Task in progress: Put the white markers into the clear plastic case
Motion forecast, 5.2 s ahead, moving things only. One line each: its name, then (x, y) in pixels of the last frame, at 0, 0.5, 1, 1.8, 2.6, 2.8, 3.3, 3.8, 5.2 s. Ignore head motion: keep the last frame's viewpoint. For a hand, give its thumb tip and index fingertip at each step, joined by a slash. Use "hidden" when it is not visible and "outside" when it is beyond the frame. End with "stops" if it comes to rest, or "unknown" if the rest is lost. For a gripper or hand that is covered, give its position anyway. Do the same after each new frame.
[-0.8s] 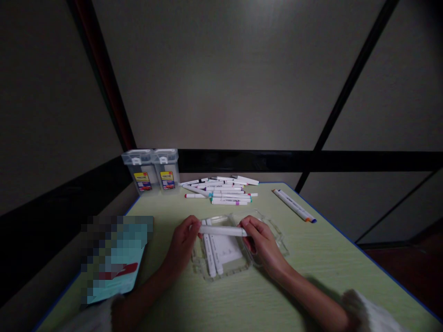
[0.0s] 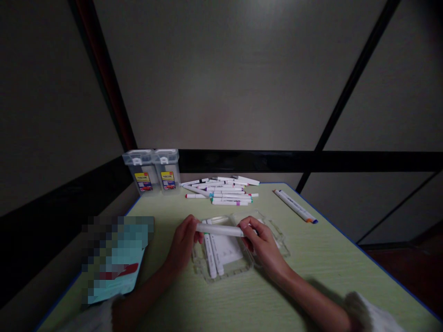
white marker with dark green end: (221, 230) (222, 229) (216, 232) (218, 232) (221, 237) (217, 243) (212, 252) (219, 253) (221, 252)
left hand: (198, 219)/(200, 234) (195, 217)/(199, 230) (193, 216)/(190, 215) (191, 216)/(188, 219) (192, 216)/(190, 220) (191, 216)/(189, 221) (198, 218)/(196, 218) (207, 230)/(209, 214) (210, 235)/(221, 222)
right hand: (241, 222)/(242, 235) (237, 226)/(239, 232) (230, 237)/(231, 239) (231, 240)/(227, 237) (229, 248)/(222, 240) (228, 269)/(218, 242) (223, 303)/(209, 263) (229, 306)/(214, 264) (230, 287)/(215, 247)

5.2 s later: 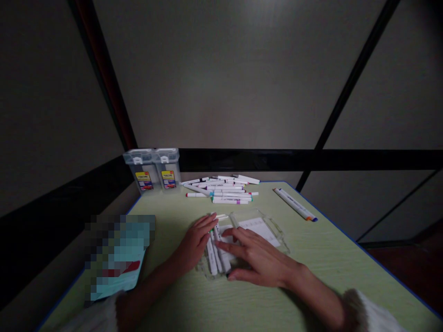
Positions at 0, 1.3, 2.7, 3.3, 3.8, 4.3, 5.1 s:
white marker with dark green end: (221, 250) (224, 250) (249, 199) (282, 199) (283, 200) stops
right hand: (230, 284)/(215, 245) (228, 291)/(218, 243) (261, 214)/(265, 221) (291, 209)/(293, 215) (290, 211)/(295, 216) (289, 213)/(295, 216) (256, 206)/(255, 207)

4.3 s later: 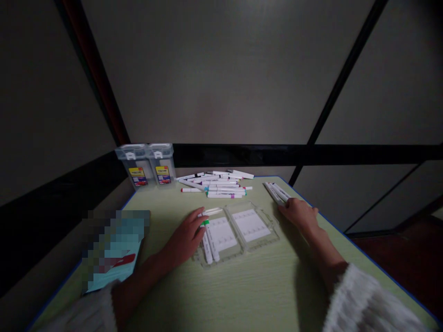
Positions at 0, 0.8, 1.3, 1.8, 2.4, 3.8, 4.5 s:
white marker with pink band: (226, 196) (226, 196) (225, 196) (224, 199) (224, 200) (224, 191) (219, 208)
left hand: (203, 227)/(210, 219) (204, 228)/(211, 219) (202, 229)/(208, 220) (201, 230)/(208, 220) (202, 230)/(209, 221) (202, 231)/(209, 224) (198, 220)/(199, 206)
right hand: (281, 206)/(286, 209) (249, 200)/(248, 201) (238, 197)/(237, 195) (237, 199)/(236, 198) (237, 201)/(237, 201) (238, 192)/(240, 192) (241, 204)/(245, 211)

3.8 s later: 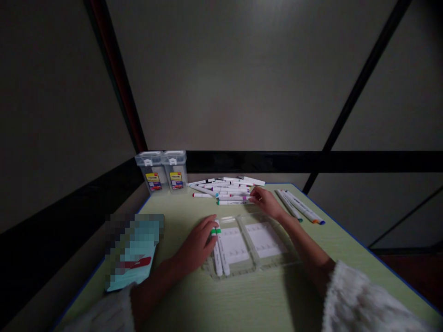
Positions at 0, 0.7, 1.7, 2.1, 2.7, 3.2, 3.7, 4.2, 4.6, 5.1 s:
white marker with pink band: (237, 198) (233, 216) (232, 228) (230, 222) (234, 233) stops
left hand: (214, 237)/(222, 230) (211, 226)/(212, 212) (213, 234)/(221, 232) (210, 226)/(217, 230) (215, 236)/(221, 237) (216, 238)/(222, 239) (216, 237)/(222, 238) (220, 239)/(225, 238) stops
right hand: (250, 199)/(252, 199) (255, 212)/(259, 219) (248, 218)/(253, 228) (255, 213)/(256, 220) (245, 220)/(246, 234) (247, 220)/(246, 234) (246, 221)/(248, 231) (246, 222)/(247, 231) (245, 227)/(245, 231) (245, 225)/(245, 231)

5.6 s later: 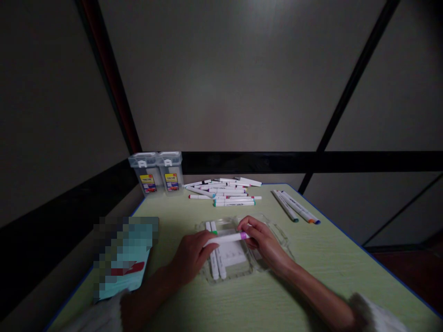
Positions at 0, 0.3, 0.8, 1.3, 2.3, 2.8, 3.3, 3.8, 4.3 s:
left hand: (217, 242)/(218, 242) (215, 243)/(215, 247) (214, 240)/(214, 248) (221, 252)/(224, 239) (220, 249)/(219, 244) (214, 242)/(207, 257) (202, 226)/(198, 253) (203, 229)/(200, 253) (204, 230)/(200, 253)

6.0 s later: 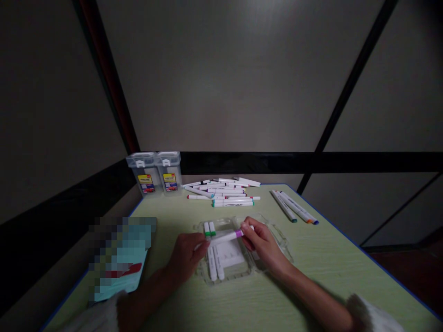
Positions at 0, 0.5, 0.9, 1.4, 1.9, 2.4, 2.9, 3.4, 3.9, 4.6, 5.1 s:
left hand: (209, 241)/(203, 255) (219, 255)/(206, 256) (218, 253)/(212, 250) (217, 251)/(209, 255) (215, 248)/(205, 258) (213, 249)/(204, 258) (208, 246)/(202, 259) (210, 247)/(205, 256) (212, 249)/(203, 258) (217, 255)/(206, 257) (220, 256)/(226, 239)
right hand: (241, 223)/(247, 239) (243, 220)/(250, 237) (244, 218)/(251, 235) (244, 220)/(250, 235) (244, 221)/(247, 233) (243, 223)/(245, 233) (243, 226)/(240, 226) (242, 223)/(242, 230) (242, 224)/(246, 235) stops

